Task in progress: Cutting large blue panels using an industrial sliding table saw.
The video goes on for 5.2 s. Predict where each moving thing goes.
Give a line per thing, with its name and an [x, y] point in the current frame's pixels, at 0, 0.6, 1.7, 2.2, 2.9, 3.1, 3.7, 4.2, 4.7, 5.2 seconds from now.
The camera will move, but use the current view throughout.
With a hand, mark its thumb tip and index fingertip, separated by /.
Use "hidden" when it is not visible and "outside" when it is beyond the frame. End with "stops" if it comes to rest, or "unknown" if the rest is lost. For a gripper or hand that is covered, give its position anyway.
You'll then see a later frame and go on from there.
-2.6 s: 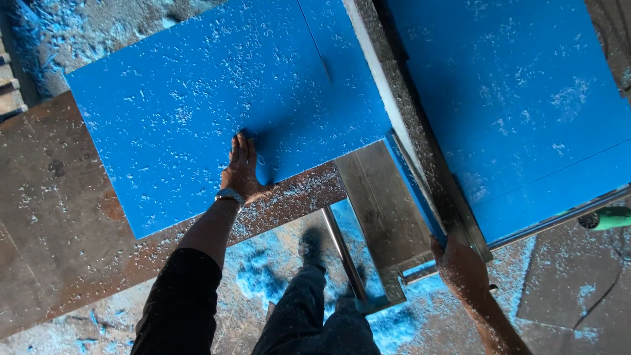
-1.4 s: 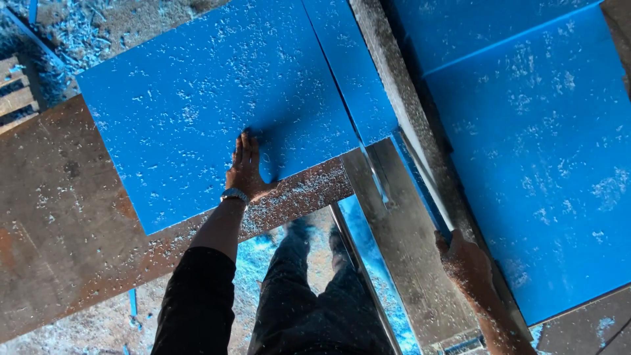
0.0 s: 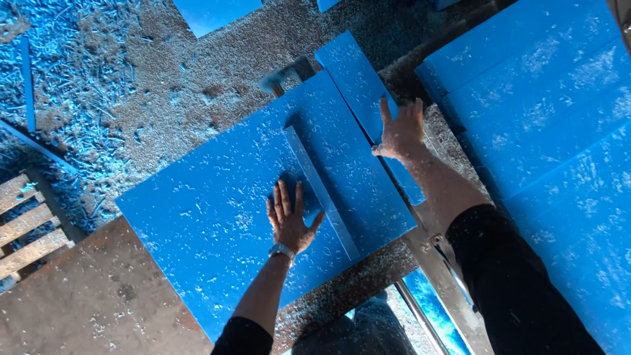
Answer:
large blue panel: [268, 207] [247, 217] [231, 188] [276, 170] [285, 217] [279, 228] [266, 270] [283, 309] outside outside
rusty metal sliding table: [153, 320] [129, 255] [129, 255] [129, 255] outside outside outside outside outside outside
left hand: [324, 214]/[299, 184] [311, 220]/[287, 188] [287, 253]/[266, 237] [310, 218]/[296, 202] [267, 162]/[245, 142] [263, 170]/[237, 149] [252, 206]/[223, 186] [276, 250]/[248, 228] [301, 309]/[276, 287] [341, 351]/[317, 328]
right hand: [373, 145]/[387, 100] [384, 118]/[398, 93] [517, 132]/[545, 139] [397, 205]/[396, 192] [345, 269]/[351, 280] [339, 283]/[340, 284] [313, 326]/[327, 334] outside outside outside

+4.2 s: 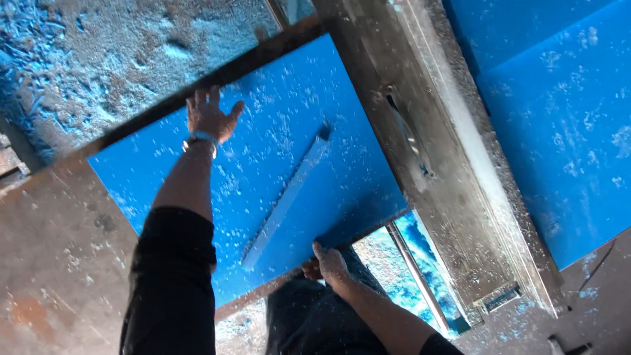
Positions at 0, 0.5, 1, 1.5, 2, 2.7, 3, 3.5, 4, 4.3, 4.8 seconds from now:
large blue panel: [254, 177] [289, 236] [327, 262] [331, 301] [334, 293] [352, 279] [369, 260] [380, 255] [387, 260] [393, 254] [410, 262]
narrow blue push stick: [286, 202] [286, 202] [286, 202] [286, 202] [286, 202] [286, 202] [286, 202] [286, 202] [286, 202] [286, 202] [482, 261]
rusty metal sliding table: [123, 266] [170, 346] outside outside outside outside stops
left hand: [241, 104]/[212, 87] [272, 175]/[246, 154] [315, 220]/[290, 198] [321, 258]/[297, 238] [257, 340]/[226, 348] [284, 332]/[257, 336] [302, 316]/[276, 319] [301, 305]/[288, 305] [314, 313]/[298, 314] [367, 301]/[339, 300] [424, 330]/[399, 305]
right hand: [313, 242]/[312, 260] [348, 294]/[353, 314] [370, 315]/[382, 331] [380, 347]/outside [416, 316]/[422, 335] [439, 306]/[460, 289] [450, 285]/[461, 279] [463, 278]/[464, 280] [465, 302]/[462, 296] [420, 289]/[431, 299] [496, 300]/[487, 301]

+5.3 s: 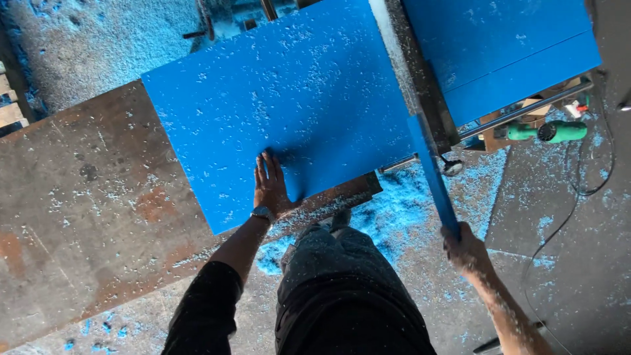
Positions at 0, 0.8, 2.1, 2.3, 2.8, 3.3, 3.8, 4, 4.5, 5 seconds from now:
large blue panel: [284, 108] [279, 114] [281, 107] [280, 104] [277, 95] [269, 84] [265, 59] [264, 49] [250, 17] outside
narrow blue push stick: [435, 179] [433, 203] [430, 198] [430, 196] [425, 185] [424, 175] [421, 157] [419, 147] [410, 124] [392, 92]
rusty metal sliding table: [126, 209] [126, 209] [114, 203] [114, 202] [109, 192] [105, 186] [102, 165] [101, 159] [90, 129] hidden
left hand: [288, 182]/[275, 157] [302, 201]/[276, 161] [300, 191]/[277, 151] [299, 188]/[276, 148] [296, 181]/[273, 138] [292, 172]/[269, 129] [289, 154]/[264, 108] [287, 146]/[260, 100] [275, 120]/[247, 69] unknown
right hand: [441, 231]/[446, 239] [462, 251]/[473, 259] [455, 242]/[466, 250] [454, 239]/[466, 247] [449, 228]/[461, 236] [446, 217]/[460, 224] [442, 195]/[455, 197] [441, 182]/[455, 173] [426, 151]/[439, 158] [405, 109]/[420, 117]

